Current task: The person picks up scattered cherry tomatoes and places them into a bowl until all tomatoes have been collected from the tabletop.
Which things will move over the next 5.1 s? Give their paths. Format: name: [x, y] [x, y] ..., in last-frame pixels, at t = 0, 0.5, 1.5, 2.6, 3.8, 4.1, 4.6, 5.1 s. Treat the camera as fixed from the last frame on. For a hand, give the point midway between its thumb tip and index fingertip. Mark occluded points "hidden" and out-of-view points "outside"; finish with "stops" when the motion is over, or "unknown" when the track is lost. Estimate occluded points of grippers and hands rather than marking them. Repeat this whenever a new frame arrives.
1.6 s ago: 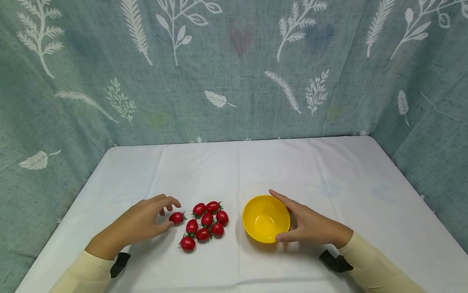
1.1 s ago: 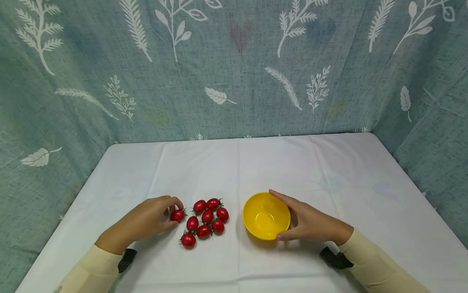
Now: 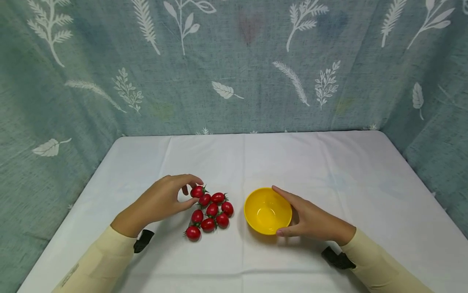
red cherry tomato: [197, 192] [214, 188] [247, 207] [253, 206] [255, 213] stops
left hand: [191, 194] [206, 191] [239, 209] [246, 208] [226, 199] [212, 195] [200, 197] [199, 202]

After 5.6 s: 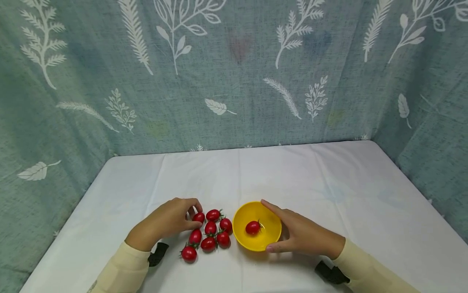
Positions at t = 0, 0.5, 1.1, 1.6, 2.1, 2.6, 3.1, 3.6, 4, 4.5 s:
red cherry tomato: [198, 218] [199, 210] [211, 204] [230, 216] [239, 229] [240, 232] [243, 236] [244, 239] [257, 238] [257, 238]
left hand: [193, 221] [195, 213] [207, 206] [224, 217] [232, 231] [233, 235] [234, 237] [235, 238] [234, 236] [225, 223]

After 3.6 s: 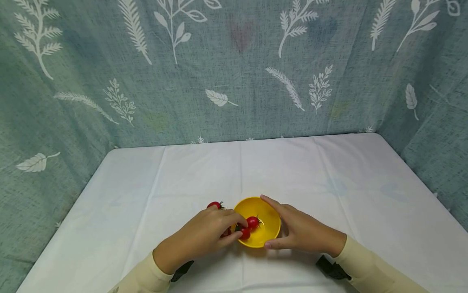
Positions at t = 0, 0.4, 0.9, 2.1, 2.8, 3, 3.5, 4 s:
red cherry tomato: [244, 233] [258, 231] stops
left hand: [235, 232] [235, 229] [225, 216] [209, 208] [206, 210] [206, 210] [209, 206] [211, 203]

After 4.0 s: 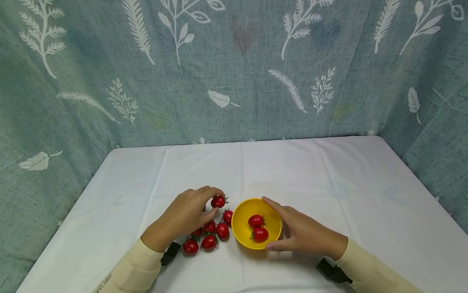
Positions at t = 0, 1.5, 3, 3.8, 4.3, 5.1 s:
red cherry tomato: [218, 201] [240, 220] [246, 229] stops
left hand: [213, 204] [233, 221] [233, 223] [224, 211] [223, 215] [222, 216]

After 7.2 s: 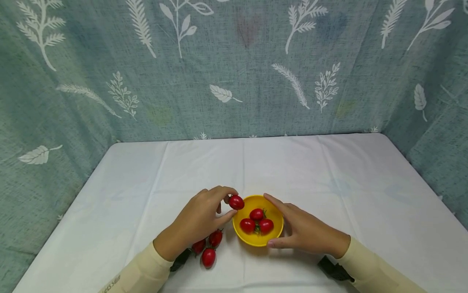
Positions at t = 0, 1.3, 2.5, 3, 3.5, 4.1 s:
red cherry tomato: [236, 203] [245, 217] [244, 224] stops
left hand: [228, 204] [238, 218] [241, 227] [240, 224] [224, 214] [207, 218]

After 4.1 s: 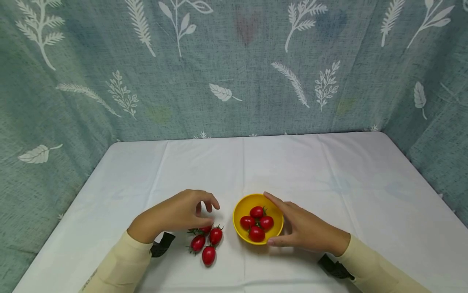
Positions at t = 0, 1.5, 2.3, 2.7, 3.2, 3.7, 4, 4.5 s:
red cherry tomato: [205, 228] [209, 222] [219, 210] [227, 204] [234, 206] [239, 211] [242, 215] [247, 221]
left hand: [207, 217] [203, 225] [212, 213] [219, 206] [225, 209] [232, 214] [235, 217] [238, 222]

